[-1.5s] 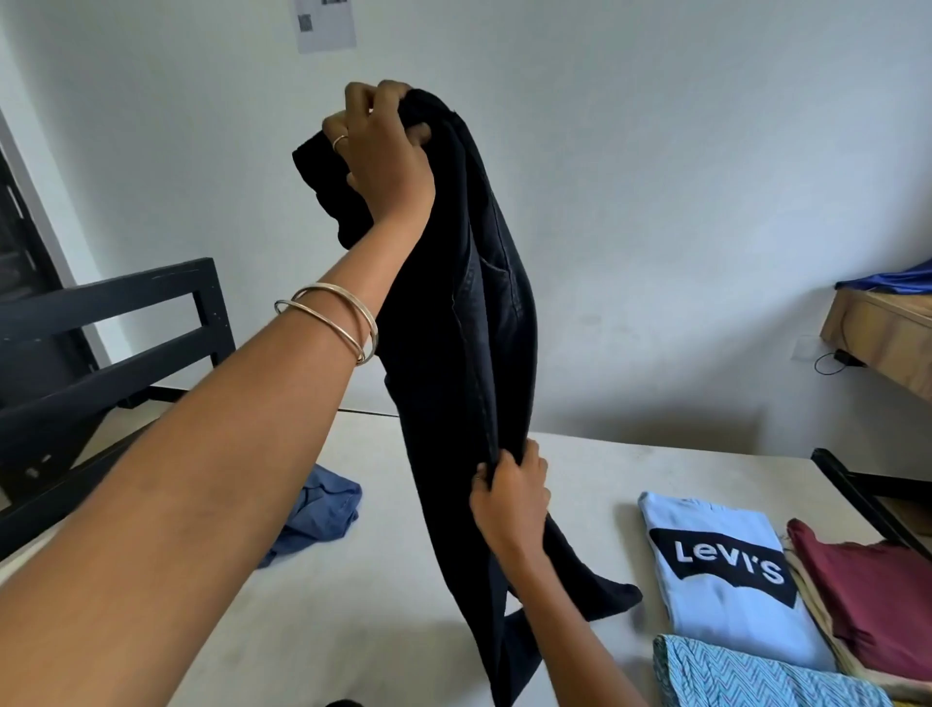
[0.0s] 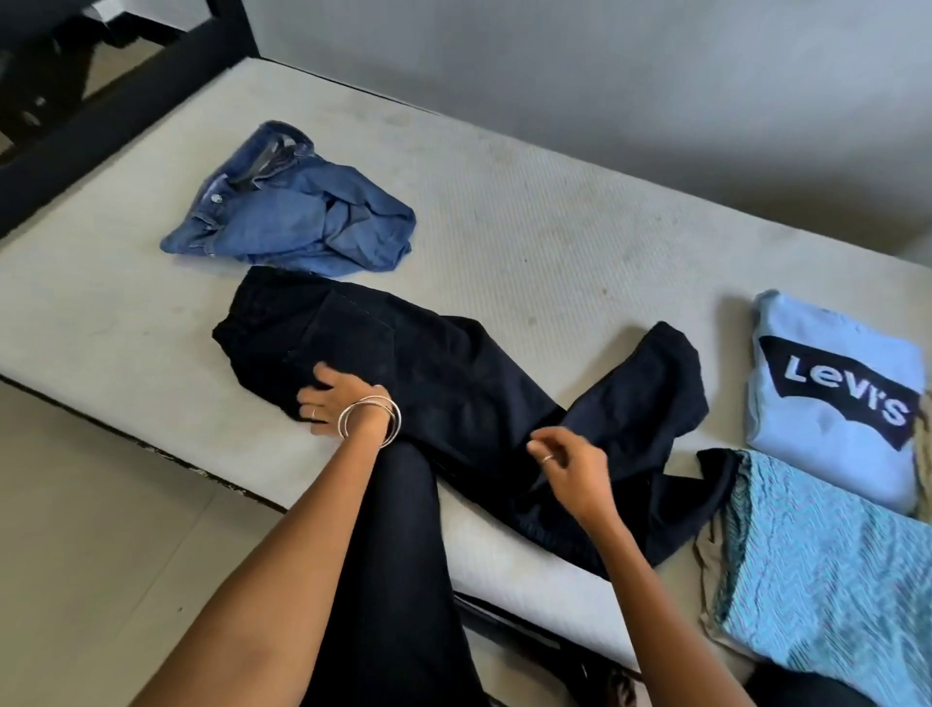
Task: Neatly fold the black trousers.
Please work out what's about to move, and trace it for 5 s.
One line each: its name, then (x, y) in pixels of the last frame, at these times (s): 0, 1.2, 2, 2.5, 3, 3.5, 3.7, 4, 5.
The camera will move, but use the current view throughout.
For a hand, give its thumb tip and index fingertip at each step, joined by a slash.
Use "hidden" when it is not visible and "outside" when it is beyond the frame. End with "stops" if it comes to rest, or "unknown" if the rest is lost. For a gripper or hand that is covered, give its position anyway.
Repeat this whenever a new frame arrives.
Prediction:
black trousers: (459, 401) (495, 414) (523, 429) (526, 433) (524, 436) (505, 423) (503, 420) (500, 426) (380, 362)
left hand: (379, 393)/(325, 377) (639, 472)/(642, 439) (651, 587)/(693, 550) (677, 610)/(721, 540) (601, 578)/(596, 479) (524, 489)/(520, 430) (524, 486)/(519, 430) (530, 499)/(543, 460) (303, 340)/(299, 365)
right hand: (530, 447)/(534, 440) (814, 585)/(814, 590) (885, 600)/(915, 618) (837, 578)/(847, 579) (707, 511)/(721, 499) (635, 498)/(645, 487) (642, 526)/(621, 555) (679, 540)/(677, 567) (407, 402)/(415, 379)

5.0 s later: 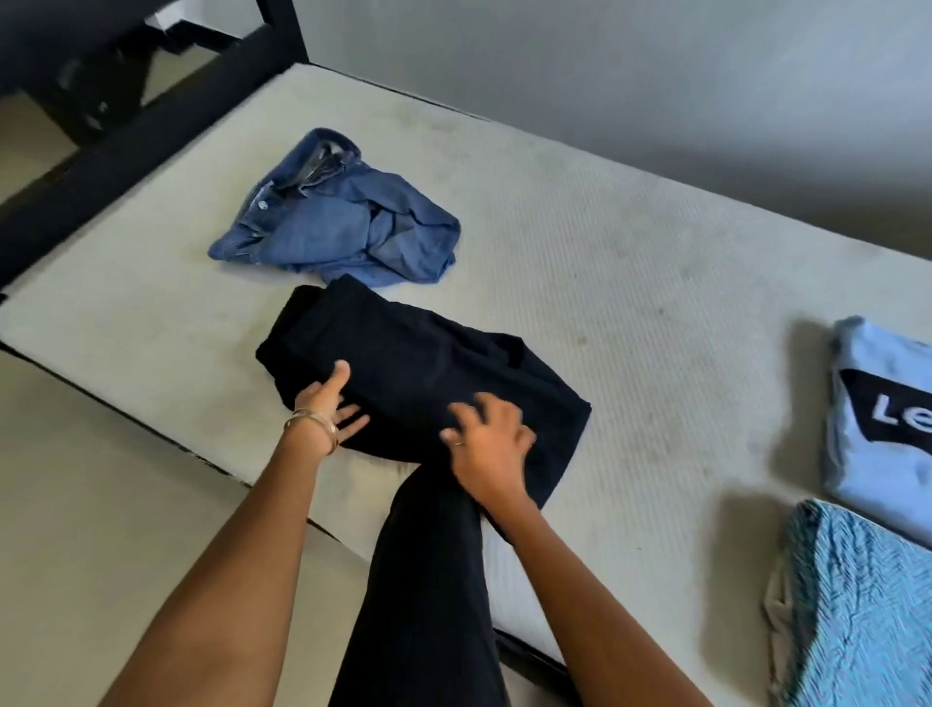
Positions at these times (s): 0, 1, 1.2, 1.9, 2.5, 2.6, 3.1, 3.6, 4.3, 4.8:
black trousers: (422, 382) (570, 416) (563, 418) (566, 423) (576, 424) (576, 421) (610, 434) (654, 440) (649, 437) (655, 451)
left hand: (345, 357)/(339, 379) (471, 373)/(464, 351) (446, 388)/(430, 374) (540, 458)/(529, 373) (464, 372)/(440, 321) (462, 366)/(420, 307) (609, 326)/(549, 299) (651, 470)/(638, 421) (599, 432)/(584, 415) (615, 465)/(575, 463)
right hand: (450, 428)/(458, 402) (656, 430)/(695, 408) (576, 455)/(588, 421) (666, 433)/(711, 428) (533, 384)/(564, 370) (527, 381)/(558, 370) (634, 342)/(605, 359) (692, 461)/(704, 447) (645, 454)/(668, 421) (681, 497)/(719, 565)

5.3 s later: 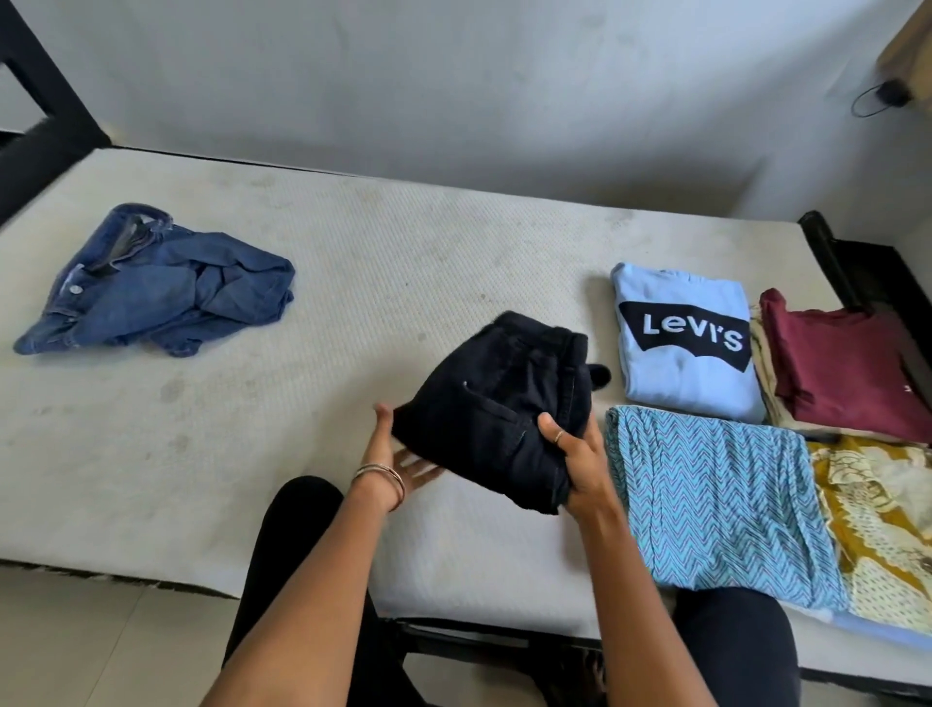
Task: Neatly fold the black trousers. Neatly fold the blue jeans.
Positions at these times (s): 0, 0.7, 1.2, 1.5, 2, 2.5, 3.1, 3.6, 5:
black trousers: (502, 411) (513, 411) (515, 386) (522, 399) outside outside outside outside outside
blue jeans: (160, 287) (160, 287) (160, 287) (160, 287) (160, 287) (160, 287) (160, 287) (160, 287) (211, 271)
left hand: (393, 393)/(424, 414) (459, 446)/(432, 447) (437, 421)/(417, 436) (444, 421)/(412, 429) (490, 380)/(480, 416) (660, 440)/(629, 443) (699, 475)/(687, 424) (567, 432)/(572, 419) (273, 264)/(277, 264)
right hand: (539, 420)/(557, 387) (563, 439)/(573, 452) (576, 446)/(583, 464) (563, 430)/(568, 466) (665, 403)/(653, 436) (834, 464)/(834, 499) (731, 469)/(751, 427) (636, 390)/(638, 371) (293, 329)/(314, 282)

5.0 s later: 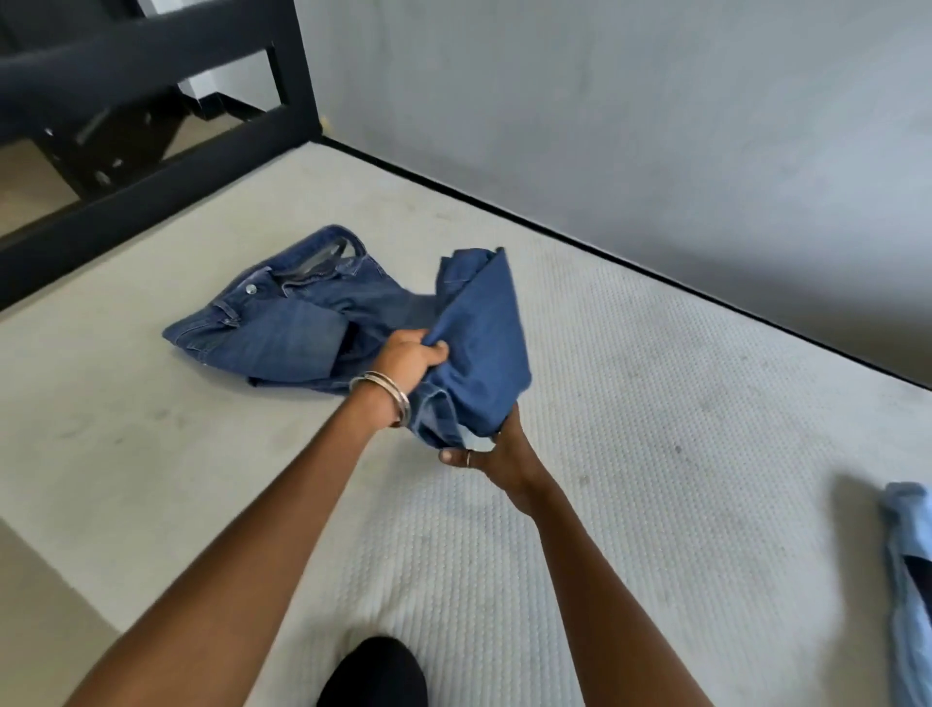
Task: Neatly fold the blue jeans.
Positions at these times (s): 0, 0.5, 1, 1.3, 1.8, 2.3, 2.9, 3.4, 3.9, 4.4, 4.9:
blue jeans: (371, 321) (501, 443) (646, 694) outside outside hidden hidden outside hidden hidden hidden
left hand: (449, 352)/(455, 356) (479, 406)/(509, 462) (602, 585)/(626, 591) outside outside/(575, 686) outside unknown
right hand: (446, 448)/(485, 383) (730, 440)/(768, 467) outside outside unknown

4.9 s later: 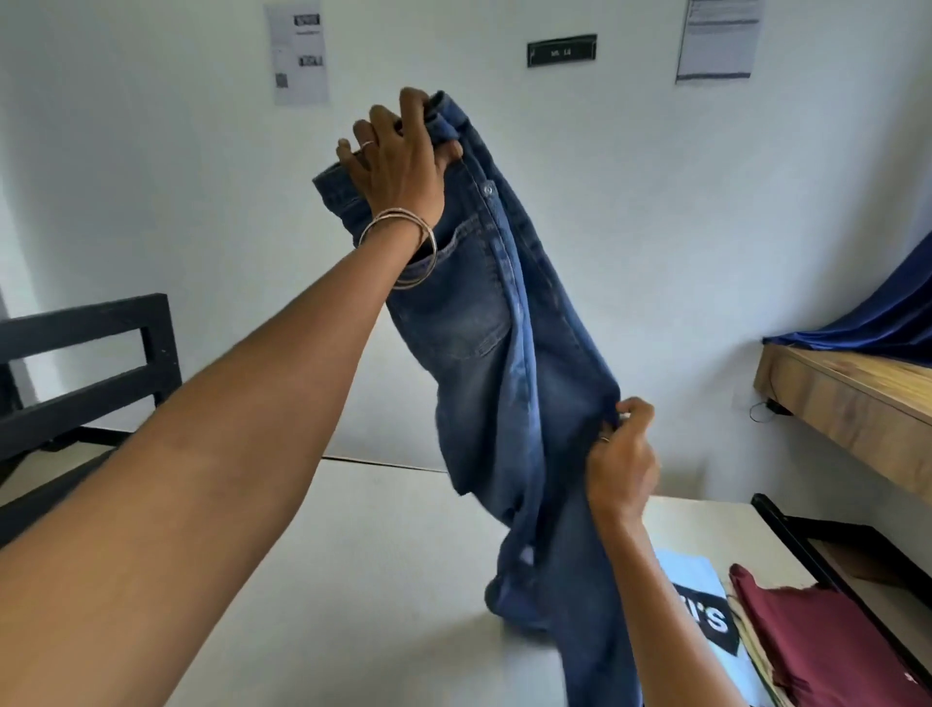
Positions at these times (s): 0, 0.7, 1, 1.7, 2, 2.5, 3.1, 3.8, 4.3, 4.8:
blue jeans: (517, 401) (435, 371) (452, 403) (462, 494) (403, 649) (407, 678) (406, 665) (446, 682) (448, 690) (447, 691)
left hand: (441, 142)/(412, 107) (422, 90)/(407, 47) (354, 102)/(338, 64) (265, 352)/(258, 336) (184, 572)/(169, 588) outside outside/(503, 663) outside outside outside
right hand: (616, 432)/(614, 411) (431, 434)/(455, 468) (525, 427)/(524, 441) (523, 486)/(518, 470) outside outside (540, 653)/(551, 660) outside outside outside

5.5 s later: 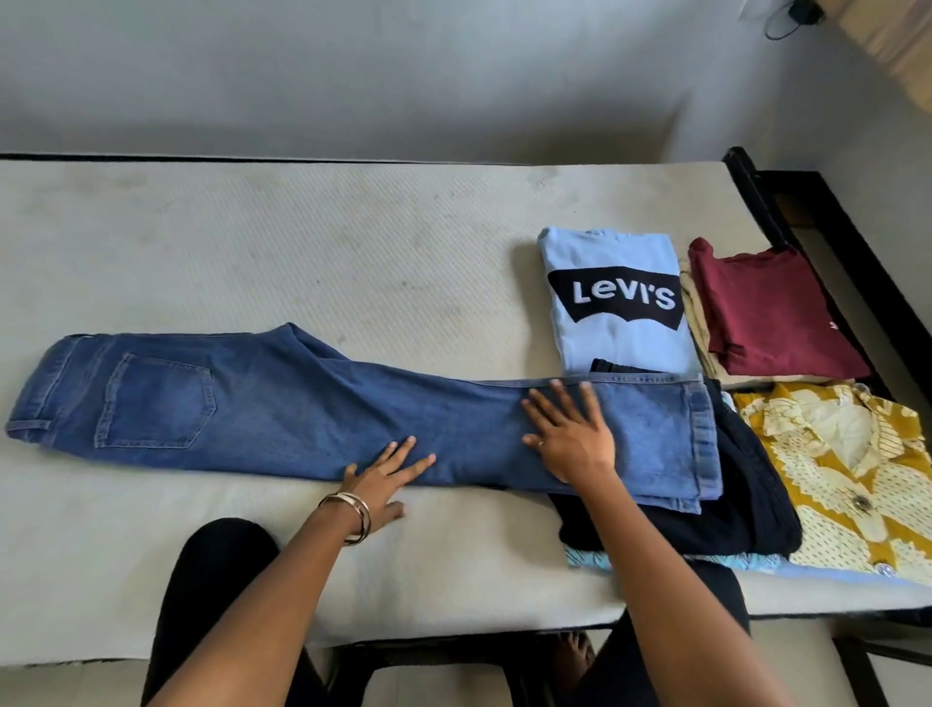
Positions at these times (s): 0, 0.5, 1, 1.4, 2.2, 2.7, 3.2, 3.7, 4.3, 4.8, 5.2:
blue jeans: (379, 415) (362, 416) (358, 417) (353, 417) (379, 415) (382, 427) (362, 420) (213, 398) (216, 405) (368, 417) (373, 417)
left hand: (402, 491)/(424, 451) (336, 448)/(304, 381) (340, 445)/(286, 372) (338, 449)/(292, 377) (357, 477)/(392, 423) (406, 518)/(445, 462) (414, 483)/(423, 448) (82, 441)/(124, 448) (165, 451)/(156, 462) (246, 418)/(235, 416) (339, 461)/(326, 411)
right hand: (524, 431)/(527, 398) (377, 411)/(377, 380) (321, 365)/(317, 360) (346, 334)/(344, 331) (467, 437)/(473, 424) (516, 475)/(520, 494) (517, 416)/(527, 419) (221, 470)/(186, 446) (334, 422)/(343, 426) (508, 412)/(525, 397) (414, 423)/(423, 380)

